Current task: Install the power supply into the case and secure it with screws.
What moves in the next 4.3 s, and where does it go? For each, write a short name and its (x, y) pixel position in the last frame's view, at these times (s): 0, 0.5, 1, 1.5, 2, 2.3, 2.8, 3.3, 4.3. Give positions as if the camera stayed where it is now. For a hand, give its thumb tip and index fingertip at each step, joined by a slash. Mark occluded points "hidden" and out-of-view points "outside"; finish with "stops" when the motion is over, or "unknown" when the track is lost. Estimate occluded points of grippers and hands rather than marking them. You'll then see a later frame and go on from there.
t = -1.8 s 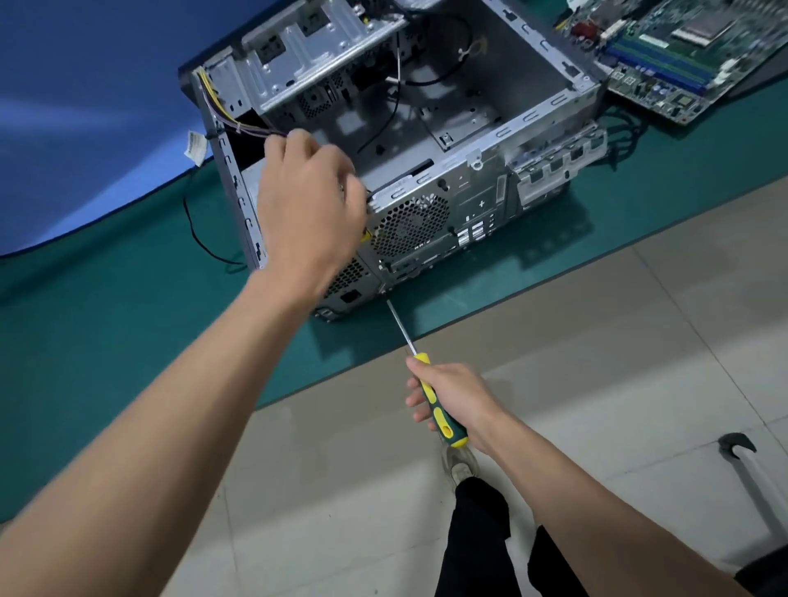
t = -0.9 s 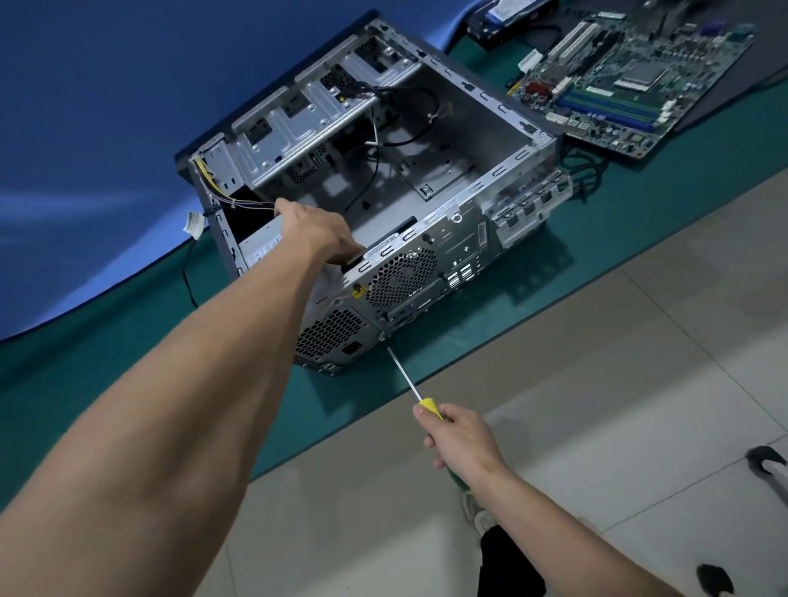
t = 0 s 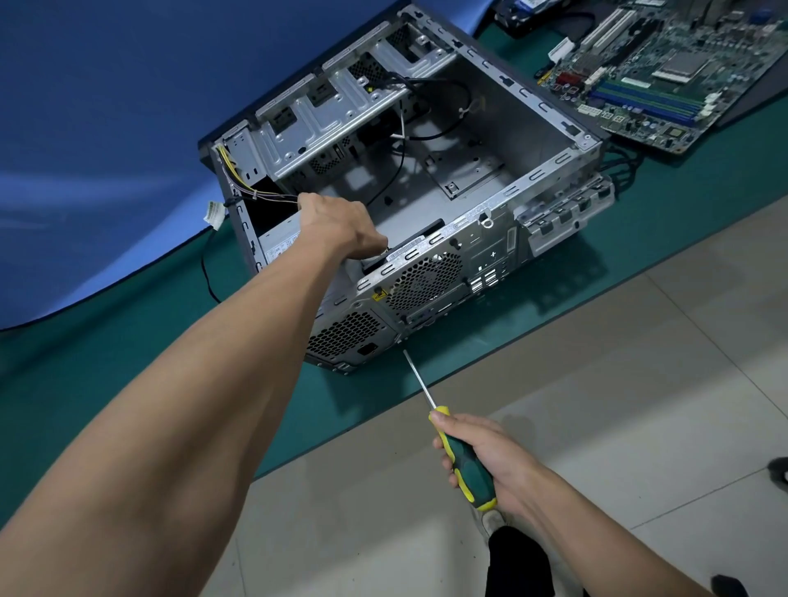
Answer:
left hand: (367, 232)/(347, 242) (370, 233)/(350, 240) (369, 230)/(348, 239) (367, 229)/(350, 238) (356, 220)/(351, 230) (334, 219)/(342, 210) (414, 376)/(426, 388) (425, 366)/(436, 378) (428, 362)/(437, 374)
right hand: (426, 417)/(425, 434) (434, 415)/(424, 435) (439, 409)/(418, 440) (430, 411)/(430, 439) (434, 397)/(418, 435) (426, 401)/(420, 437) (422, 418)/(439, 431) stops

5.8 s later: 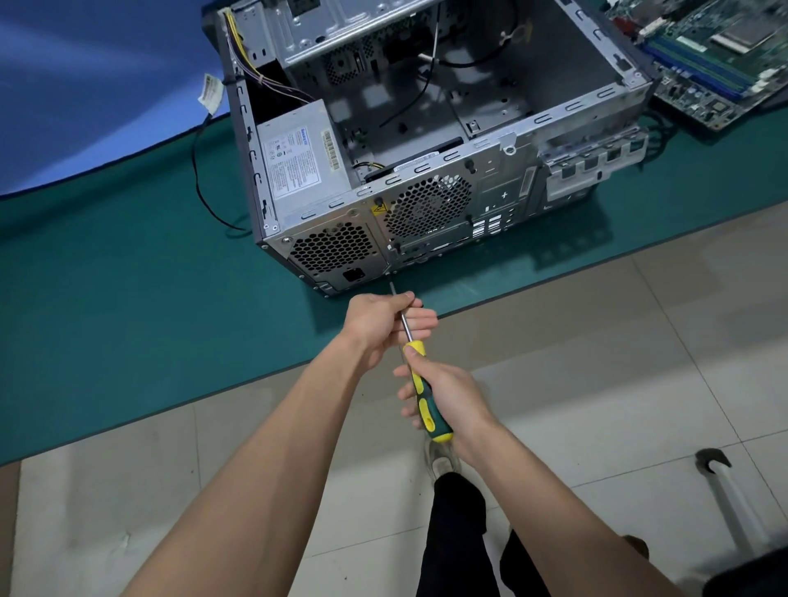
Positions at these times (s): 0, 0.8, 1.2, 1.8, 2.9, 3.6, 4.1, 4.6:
yellow and green screwdriver: (417, 362) (590, 59) outside outside outside (538, 17) (506, 14) outside
left hand: (415, 295)/(423, 308) (370, 116)/(377, 183) (397, 128)/(399, 165) (333, 129)/(255, 96) (363, 67)/(340, 69) outside/(437, 22) outside outside/(441, 1)
right hand: (401, 347)/(390, 377) (580, 124)/(610, 132) outside (547, 8)/outside outside/(516, 26) (530, 33)/(534, 39) (503, 24)/(507, 29) (501, 13)/(508, 25)

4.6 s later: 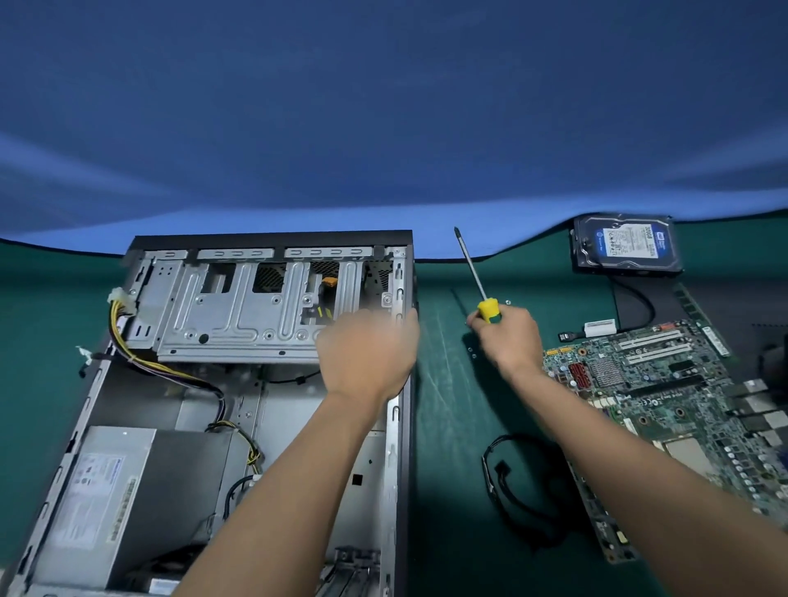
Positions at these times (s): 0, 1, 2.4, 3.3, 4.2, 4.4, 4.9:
yellow and green screwdriver: (490, 310) outside outside outside outside outside outside
small silver screw: hidden hidden outside (121, 587) (139, 555) (139, 555) (130, 565)
left hand: (406, 310)/(380, 347) (82, 593)/outside outside (118, 593)/outside (138, 563)/(148, 567) (137, 562)/(144, 569) (132, 583)/(143, 594)
right hand: (470, 315)/(474, 328) outside outside outside outside outside outside

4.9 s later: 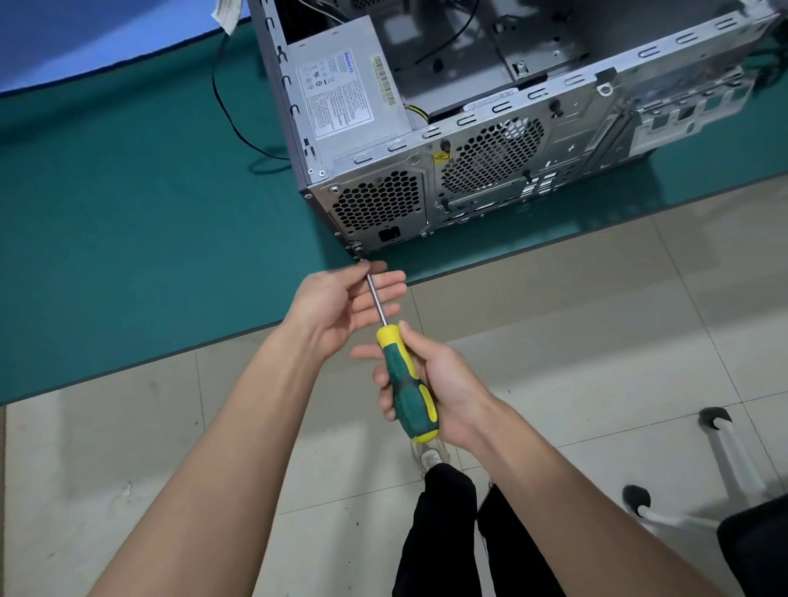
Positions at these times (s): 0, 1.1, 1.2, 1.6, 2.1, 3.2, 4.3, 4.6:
yellow and green screwdriver: (394, 348) (383, 350) (382, 348) (385, 346) (390, 344) (427, 320) outside outside
left hand: (373, 264)/(389, 268) (384, 278)/(370, 283) (389, 276)/(368, 284) (381, 277)/(377, 296) (378, 267)/(385, 288) (368, 267)/(405, 278) outside outside
right hand: (390, 319)/(349, 359) (364, 334)/(354, 360) (360, 347)/(370, 360) (364, 336)/(367, 357) (381, 333)/(371, 364) (404, 295)/(414, 346) outside outside

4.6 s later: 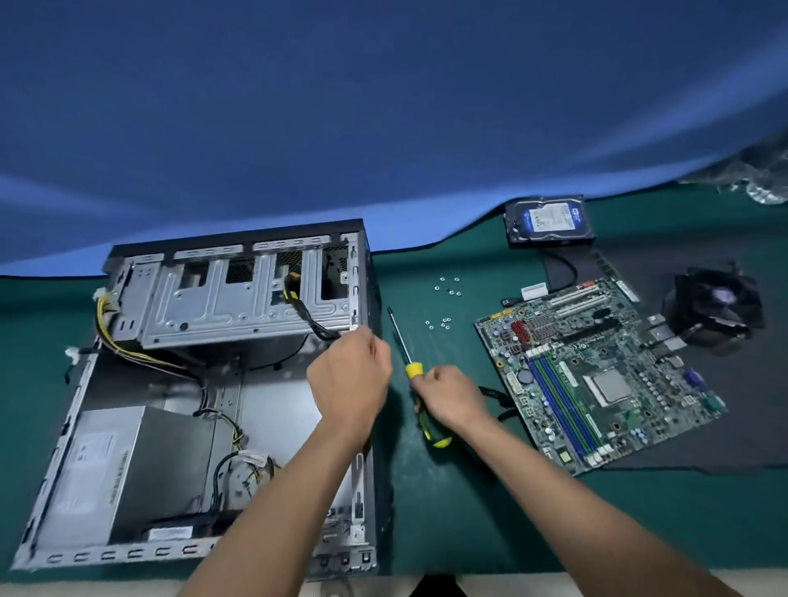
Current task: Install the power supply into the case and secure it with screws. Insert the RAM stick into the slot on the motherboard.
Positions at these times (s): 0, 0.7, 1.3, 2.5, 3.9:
yellow and green screwdriver: (416, 375) (418, 399) stops
green motherboard: (596, 373) (597, 373) (596, 372) (507, 292) (188, 389)
left hand: (369, 339)/(366, 358) (388, 370)/(383, 373) (409, 355)/(401, 365) (404, 240)/(405, 247) (34, 395)/(89, 406)
right hand: (413, 378)/(421, 401) (502, 377)/(528, 354) (509, 380)/(516, 360) (584, 272)/(577, 275) (308, 320)/(357, 353)

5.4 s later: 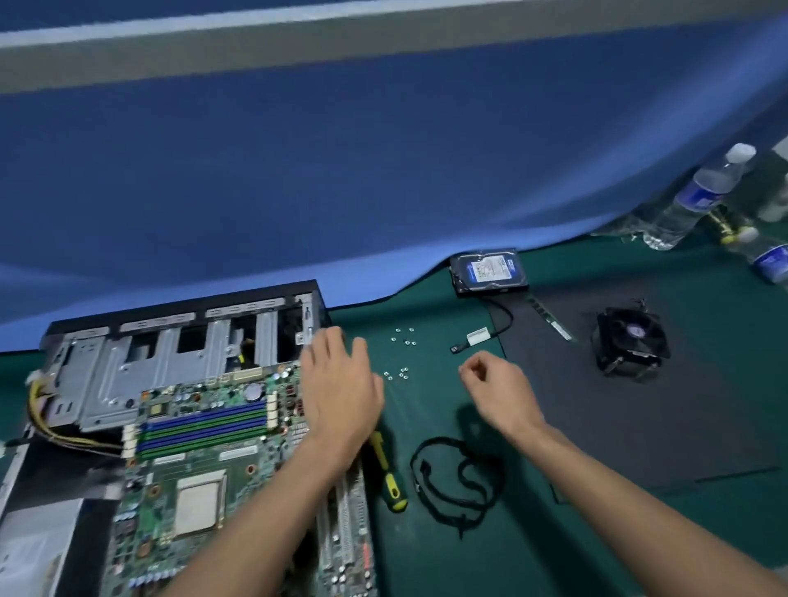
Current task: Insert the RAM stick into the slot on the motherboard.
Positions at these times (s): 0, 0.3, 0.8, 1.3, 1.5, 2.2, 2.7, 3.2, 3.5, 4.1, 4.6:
green RAM stick: (550, 318) (546, 308) (533, 331) (502, 325) (459, 311) (267, 365) (234, 336) (135, 410) (139, 350) (189, 404) (191, 408)
left hand: (369, 369)/(352, 352) (357, 372)/(341, 365) (352, 376)/(343, 377) (359, 354)/(346, 346) (350, 344)/(342, 327) (172, 363)/(187, 371) (82, 362)/(124, 404) (60, 352)/(67, 401) (94, 369)/(104, 381) (129, 415)/(143, 432) (135, 417)/(144, 430)
right hand: (460, 366)/(461, 377) (538, 329)/(546, 322) (551, 349)/(557, 338) (502, 338)/(512, 339) (461, 324)/(466, 321) (322, 377)/(293, 359) (208, 320)/(191, 343) (53, 392)/(72, 446) (146, 369)/(139, 372) (187, 404)/(182, 395) (197, 403)/(192, 394)

